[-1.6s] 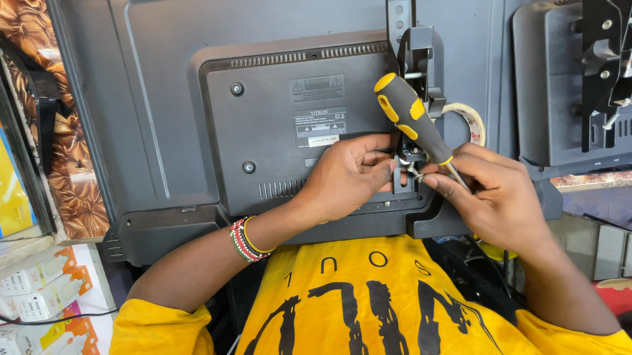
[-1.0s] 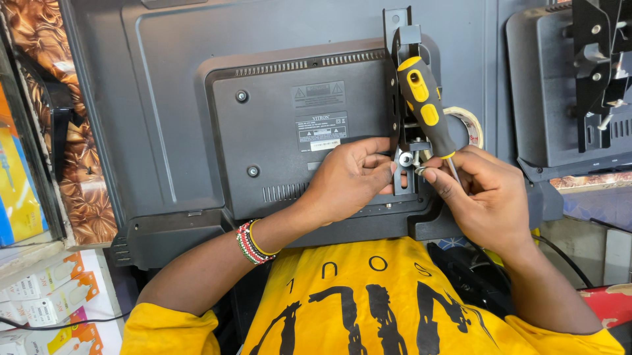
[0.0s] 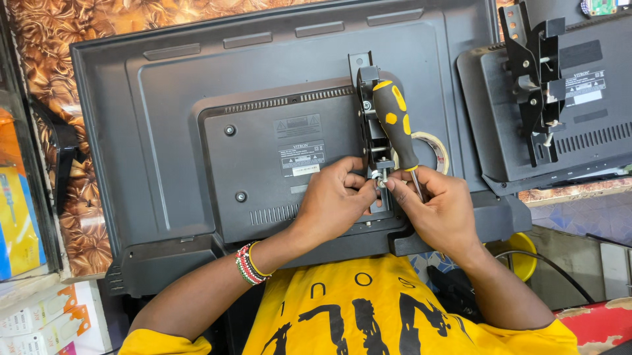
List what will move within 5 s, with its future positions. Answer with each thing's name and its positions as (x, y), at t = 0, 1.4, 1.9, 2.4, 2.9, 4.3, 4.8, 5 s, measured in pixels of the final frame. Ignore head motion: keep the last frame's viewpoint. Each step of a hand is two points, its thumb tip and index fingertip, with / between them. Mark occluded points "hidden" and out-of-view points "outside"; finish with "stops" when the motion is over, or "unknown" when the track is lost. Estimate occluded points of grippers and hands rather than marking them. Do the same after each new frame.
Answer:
grey and yellow screwdriver: (404, 150) (569, 221) (357, 196) (311, 119) (297, 145) stops
left hand: (374, 187)/(375, 169) (365, 182)/(371, 167) (334, 182)/(350, 164) (314, 130)/(307, 91) (339, 163)/(337, 133) (374, 186)/(382, 169) stops
right hand: (393, 184)/(394, 179) (520, 228)/(488, 238) (370, 238)/(366, 217) (378, 181)/(382, 172) (380, 174)/(379, 167) (380, 184)/(381, 177) (385, 185)/(386, 181) (387, 183)/(390, 181)

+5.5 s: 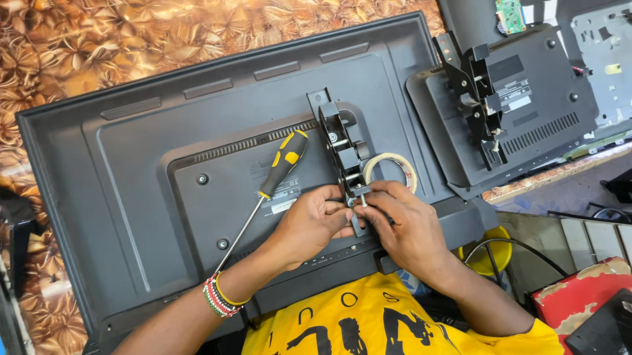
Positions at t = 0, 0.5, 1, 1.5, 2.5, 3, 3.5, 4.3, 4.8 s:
grey and yellow screwdriver: (271, 183) (271, 183) (271, 183) (271, 183) (271, 183) (271, 182) (496, 217) (451, 247) (467, 270)
black metal TV mount bracket: (343, 156) (342, 156) (343, 157) (342, 156) (340, 158) (349, 188) (339, 163) stops
right hand: (361, 207)/(362, 202) (363, 204)/(367, 201) (364, 201)/(362, 199) (359, 200)/(361, 200) (364, 222)/(371, 210) (304, 159)/(279, 150) (522, 215)/(485, 184) outside/(491, 317) (520, 340)/(483, 284)

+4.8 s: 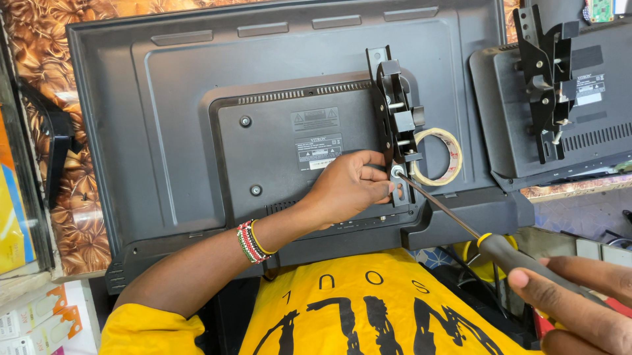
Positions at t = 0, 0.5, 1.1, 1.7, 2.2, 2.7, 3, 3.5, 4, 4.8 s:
grey and yellow screwdriver: (504, 256) (521, 264) (528, 273) (526, 254) (528, 261) (526, 254) (508, 245) (503, 227) (519, 214) (534, 199)
left hand: (391, 186)/(392, 165) (391, 186)/(390, 164) (388, 189)/(394, 168) (394, 186)/(393, 166) (393, 187)/(392, 166) (395, 186)/(392, 165) (395, 187)/(391, 165) (383, 189)/(386, 157) (388, 176)/(388, 169) (390, 173)/(400, 179)
right hand: (553, 331)/(522, 272) (568, 323)/(564, 265) (557, 301)/(533, 297) (579, 292)/(566, 259) (570, 314)/(570, 275) (573, 303)/(562, 258) (539, 327)/(541, 310) (527, 288)/(529, 219) (465, 198)/(449, 189) (483, 185)/(461, 189)

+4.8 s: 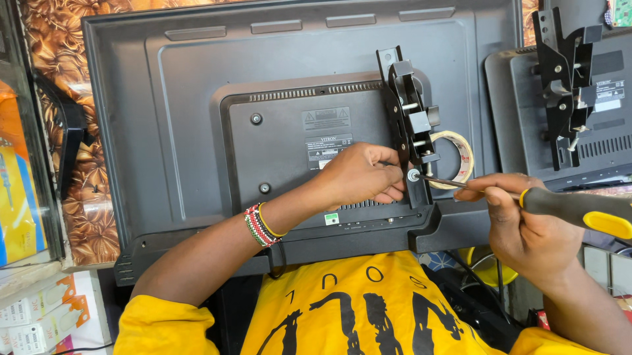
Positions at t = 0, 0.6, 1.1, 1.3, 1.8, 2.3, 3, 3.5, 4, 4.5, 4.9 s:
grey and yellow screwdriver: (548, 203) (526, 215) (532, 203) (536, 188) (479, 178) (468, 176) (487, 168) (498, 170) (521, 192) (522, 188) (545, 180)
black metal TV mount bracket: (411, 121) (408, 122) (408, 122) (411, 123) (415, 124) (416, 126) (413, 124) (413, 124) (411, 125) (412, 107) (412, 107)
left hand: (400, 173)/(409, 179) (394, 175)/(398, 181) (385, 178)/(404, 173) (379, 183)/(400, 171) (390, 182)/(390, 172) (388, 181)/(393, 172) (391, 177)/(394, 170) (391, 179)/(395, 167) (387, 178)/(392, 168) (403, 151)/(411, 144) (534, 216)/(531, 175)
right hand: (495, 188)/(472, 191) (463, 199)/(458, 187) (459, 187)/(466, 176) (479, 173)/(472, 176) (511, 180)/(493, 173) (496, 169)/(482, 170) (458, 165)/(453, 161) (468, 165)/(459, 167) (444, 160)/(477, 196) (439, 185)/(432, 177) (552, 211)/(570, 131)

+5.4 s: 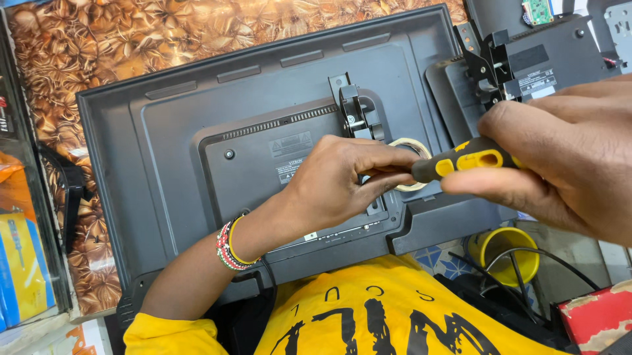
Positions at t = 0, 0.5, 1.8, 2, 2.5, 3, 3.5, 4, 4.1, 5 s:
grey and yellow screwdriver: (442, 166) (504, 173) outside outside outside outside outside outside outside outside
left hand: (413, 183)/(426, 166) (339, 162)/(320, 182) (490, 139)/(545, 74) (498, 138)/(532, 101) (502, 135)/(530, 107) (536, 117)/(542, 81) (523, 127)/(517, 39) (473, 120)/(511, 47) (473, 115)/(509, 47) (481, 119)/(502, 54)
right hand: (460, 213)/(480, 132) (555, 180)/(566, 133) outside outside outside outside outside outside outside outside

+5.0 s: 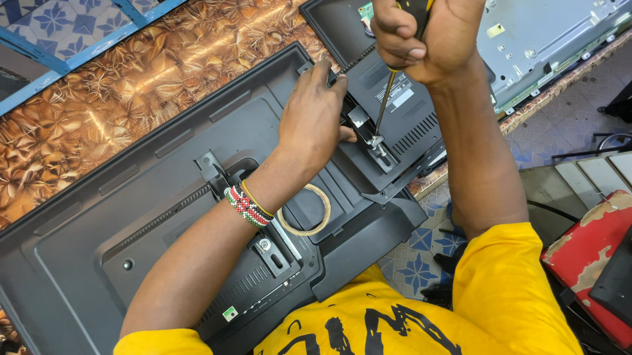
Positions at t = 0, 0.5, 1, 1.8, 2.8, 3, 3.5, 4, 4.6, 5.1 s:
grey and yellow screwdriver: (399, 59) (392, 58) (374, 57) (375, 44) (407, 54) (395, 37) (416, 54) (388, 68) (442, 43) outside
left hand: (351, 142)/(339, 81) (350, 144)/(338, 81) (350, 142)/(338, 83) (383, 99)/(375, 97) (395, 105)/(405, 101) (397, 106)/(381, 104) (395, 138)/(378, 53) (432, 104)/(372, 53) (351, 155)/(342, 158) (299, 108)/(291, 114)
right hand: outside/(406, 25) outside/(404, 7) outside/(352, 25) outside outside (358, 47)/(357, 25) (378, 101)/(388, 102) (377, 111)/(404, 126) (400, 87)/(389, 89) (409, 25)/(404, 28)

